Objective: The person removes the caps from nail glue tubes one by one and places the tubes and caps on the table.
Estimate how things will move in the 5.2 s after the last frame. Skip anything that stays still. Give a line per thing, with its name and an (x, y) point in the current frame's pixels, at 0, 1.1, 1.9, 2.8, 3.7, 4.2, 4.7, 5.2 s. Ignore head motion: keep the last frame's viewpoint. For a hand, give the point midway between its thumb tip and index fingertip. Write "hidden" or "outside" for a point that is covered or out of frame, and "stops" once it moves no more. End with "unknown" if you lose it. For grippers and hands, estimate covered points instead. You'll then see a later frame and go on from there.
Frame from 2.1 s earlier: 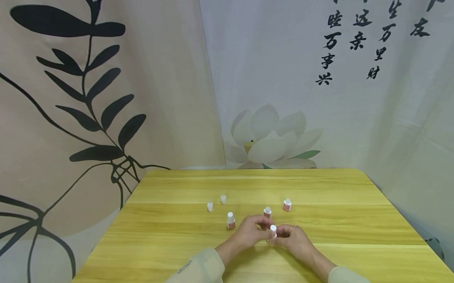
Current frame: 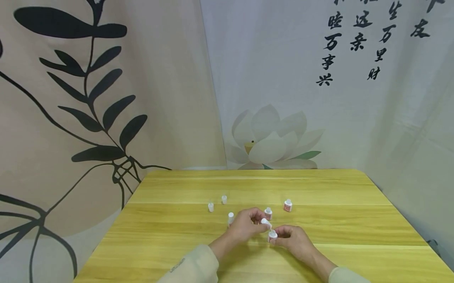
white nail glue cap with brush: (266, 222) (259, 230) (260, 223) (260, 220) (251, 206) (224, 196) (205, 203) (201, 208)
left hand: (265, 224) (256, 230) (258, 225) (258, 222) (248, 208) (223, 198) (203, 204) (198, 210)

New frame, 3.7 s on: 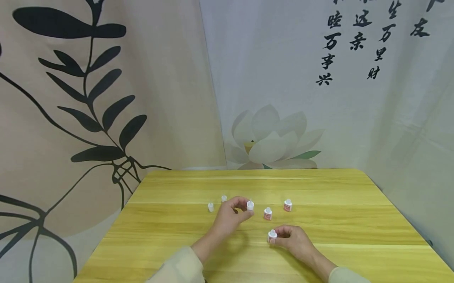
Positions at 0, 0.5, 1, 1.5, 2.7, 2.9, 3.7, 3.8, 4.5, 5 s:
white nail glue cap with brush: (250, 206) (224, 196) (205, 203) (201, 208) (201, 215) stops
left hand: (248, 208) (223, 198) (203, 204) (198, 210) (197, 217) (197, 217) (191, 222) (193, 224) (211, 217) (221, 213)
right hand: (266, 238) (266, 238) (266, 238) (266, 238) (265, 239) (265, 239) (267, 236) (268, 233) (253, 207) (232, 219)

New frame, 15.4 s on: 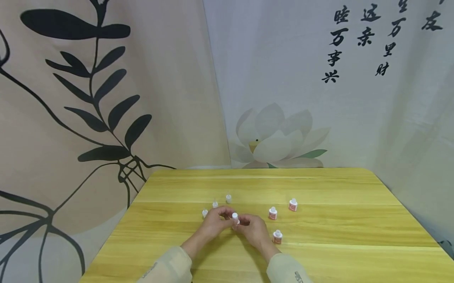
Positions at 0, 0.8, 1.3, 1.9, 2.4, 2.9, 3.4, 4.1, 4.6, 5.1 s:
white nail glue cap with brush: (235, 217) (235, 216) (233, 211) (231, 208) (229, 209) (227, 209) (225, 210) stops
left hand: (233, 218) (233, 217) (231, 212) (229, 209) (227, 210) (225, 210) (222, 210) (219, 211) stops

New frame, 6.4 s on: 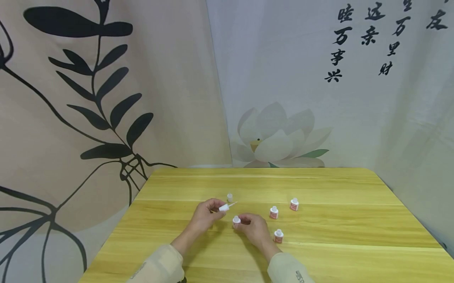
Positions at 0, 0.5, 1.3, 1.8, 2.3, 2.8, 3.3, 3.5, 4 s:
white nail glue cap with brush: (224, 208) (224, 208) (225, 207) (223, 207) (221, 204) (219, 200) (209, 196) (203, 195) (194, 204)
left hand: (222, 209) (222, 209) (223, 208) (221, 207) (220, 205) (217, 202) (208, 198) (202, 197) (193, 206)

